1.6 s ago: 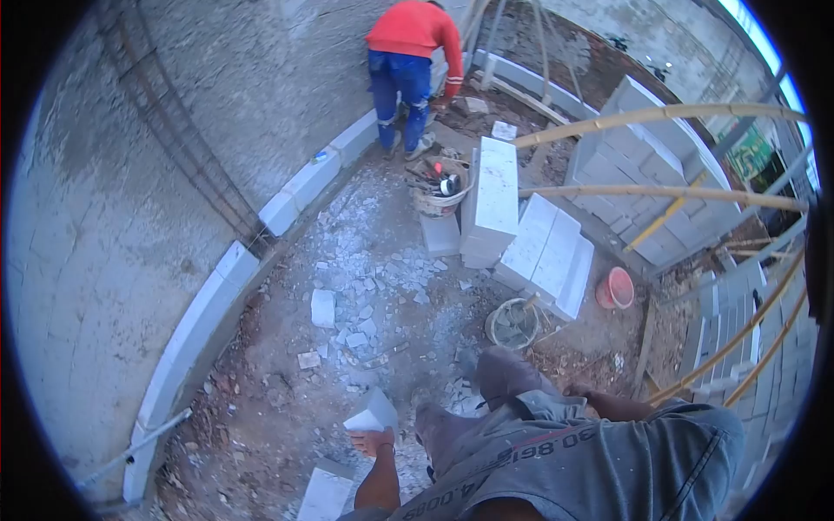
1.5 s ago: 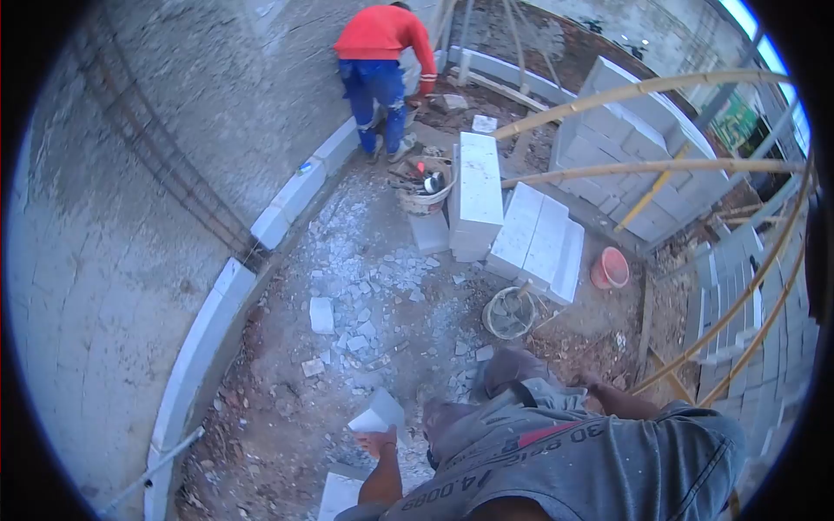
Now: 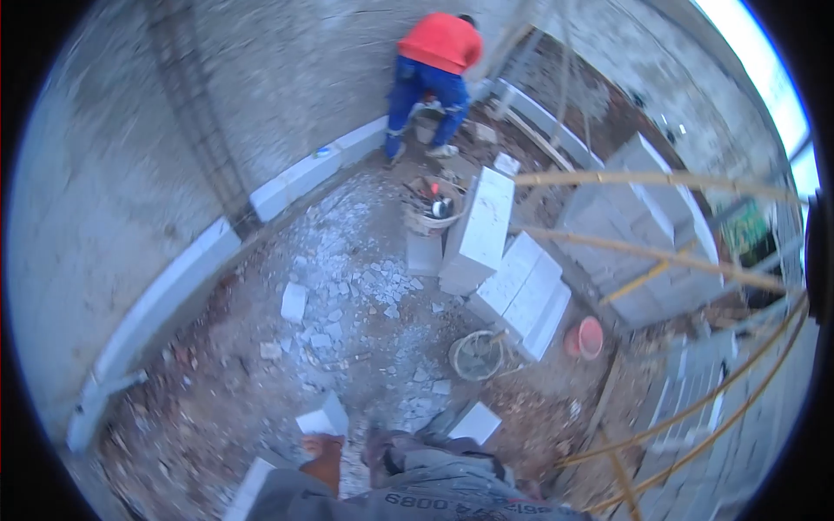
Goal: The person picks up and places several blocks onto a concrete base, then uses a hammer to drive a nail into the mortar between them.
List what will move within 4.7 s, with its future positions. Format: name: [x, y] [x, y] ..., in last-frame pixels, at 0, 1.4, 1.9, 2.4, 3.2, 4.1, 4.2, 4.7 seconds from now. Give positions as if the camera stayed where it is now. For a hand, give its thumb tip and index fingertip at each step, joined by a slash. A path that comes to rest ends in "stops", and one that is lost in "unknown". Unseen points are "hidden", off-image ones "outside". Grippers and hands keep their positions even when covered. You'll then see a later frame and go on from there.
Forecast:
long white aerated concrete block: [323, 417] [317, 421] [318, 421] [317, 420] [317, 420] [332, 423] [338, 431] [354, 414]
left hand: [341, 437]/[297, 437] [346, 438]/[300, 436] [342, 436]/[300, 438] [342, 438]/[301, 438] [341, 437]/[301, 437] [374, 437]/[338, 414] [360, 448]/[328, 421] [355, 439]/[329, 403]
right hand: [509, 479]/[511, 476] [513, 458]/[516, 460] [500, 438]/[506, 441] [492, 426]/[499, 426] [474, 377]/[484, 377] [513, 472]/[518, 473] [508, 487]/[512, 488] outside

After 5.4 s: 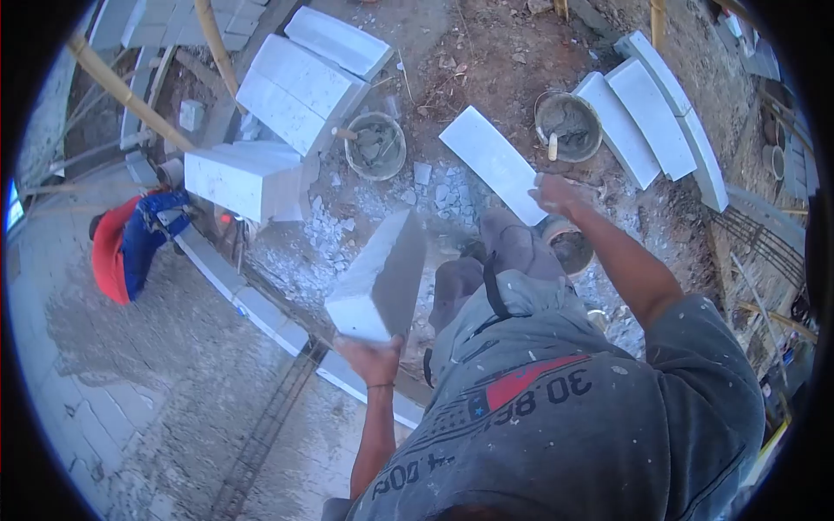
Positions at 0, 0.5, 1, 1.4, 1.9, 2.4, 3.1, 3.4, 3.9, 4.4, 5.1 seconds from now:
long white aerated concrete block: [380, 277] [432, 142] outside outside [527, 2] [542, 11] [559, 9] [623, 16] outside outside outside
left hand: [397, 337]/[343, 328] [352, 157]/[365, 184] outside outside outside [507, 1]/outside outside outside outside outside outside
right hand: [529, 194]/[537, 187] [470, 176]/[474, 127] [521, 45]/[515, 13] outside [531, 4]/outside [543, 18]/[544, 10] [578, 34]/[581, 22] [647, 53]/[659, 44] [655, 14]/[662, 1] outside outside

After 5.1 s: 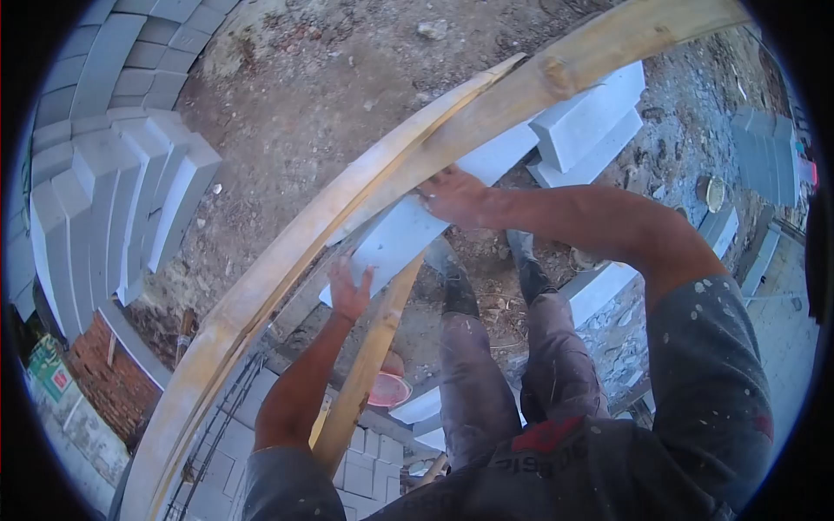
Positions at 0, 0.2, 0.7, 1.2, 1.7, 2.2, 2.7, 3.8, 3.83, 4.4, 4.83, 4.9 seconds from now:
long white aerated concrete block: [420, 219] [417, 220] [424, 205] [425, 203] [419, 209] [424, 197] stops
left hand: [374, 272]/[351, 248] [378, 278]/[354, 243] [382, 277]/[356, 237] [378, 269]/[360, 229] [377, 268]/[363, 228] [385, 254]/[372, 213] [386, 251]/[375, 212] [386, 250]/[374, 218] [386, 250]/[374, 218] [496, 270]/[491, 253] [357, 282]/[348, 275] [352, 277]/[341, 268]
right hand: [424, 204]/[411, 184] [431, 202]/[419, 183] [432, 195]/[420, 184] [440, 193]/[421, 181] [434, 188]/[418, 176] [447, 184]/[422, 165] [443, 173]/[425, 163] [447, 173]/[427, 163] [447, 173]/[427, 162] [450, 170]/[423, 158] [450, 179]/[426, 160] [449, 180]/[425, 160]

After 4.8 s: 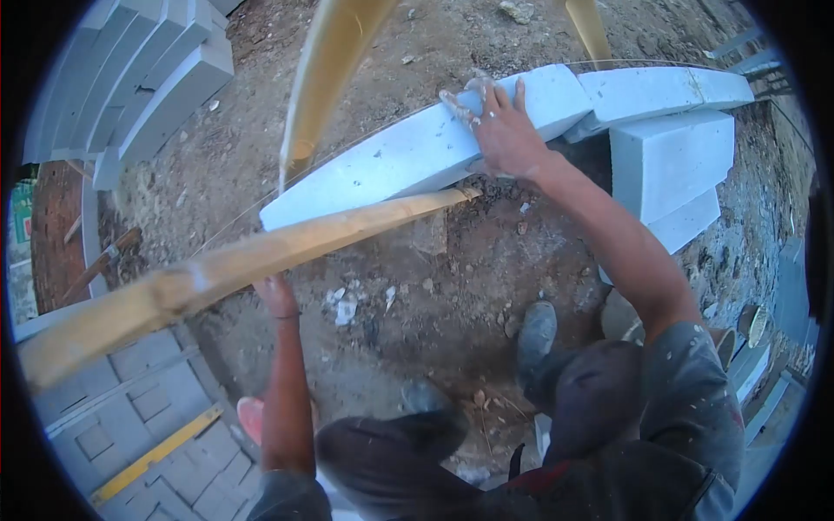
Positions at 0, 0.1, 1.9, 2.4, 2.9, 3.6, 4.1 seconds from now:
long white aerated concrete block: [420, 154] [418, 159] hidden [386, 181] [431, 154] [410, 165] [420, 165]

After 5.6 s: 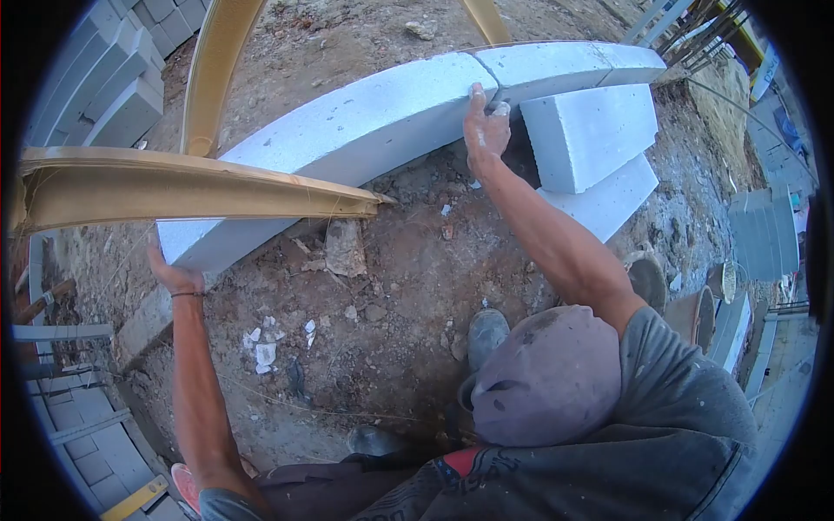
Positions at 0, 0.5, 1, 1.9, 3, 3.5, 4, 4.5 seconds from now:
long white aerated concrete block: [332, 146] [334, 147] [329, 149] [335, 140] [321, 149] [250, 193] [262, 190] [318, 149]
right hand: [474, 87]/[492, 107] [475, 87]/[497, 109] [464, 31]/[471, 21] [463, 47]/[465, 49] [464, 46]/[460, 48] [397, 124]/[372, 67] [402, 139]/[371, 73] [388, 149]/[356, 50]

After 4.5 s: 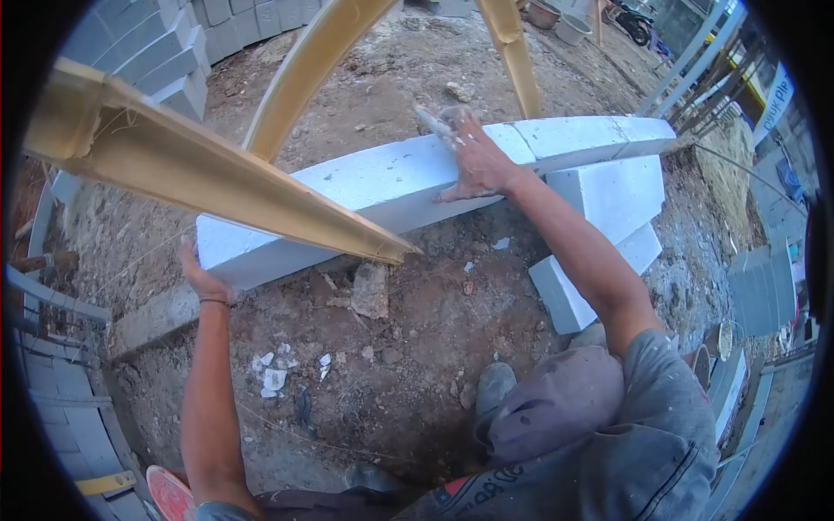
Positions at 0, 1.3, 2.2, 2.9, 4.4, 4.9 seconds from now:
right hand: [435, 204]/[423, 108] [538, 151]/[543, 160] [522, 169]/[490, 173] [524, 171]/[497, 171] [523, 176]/[495, 187] [520, 175]/[494, 174]

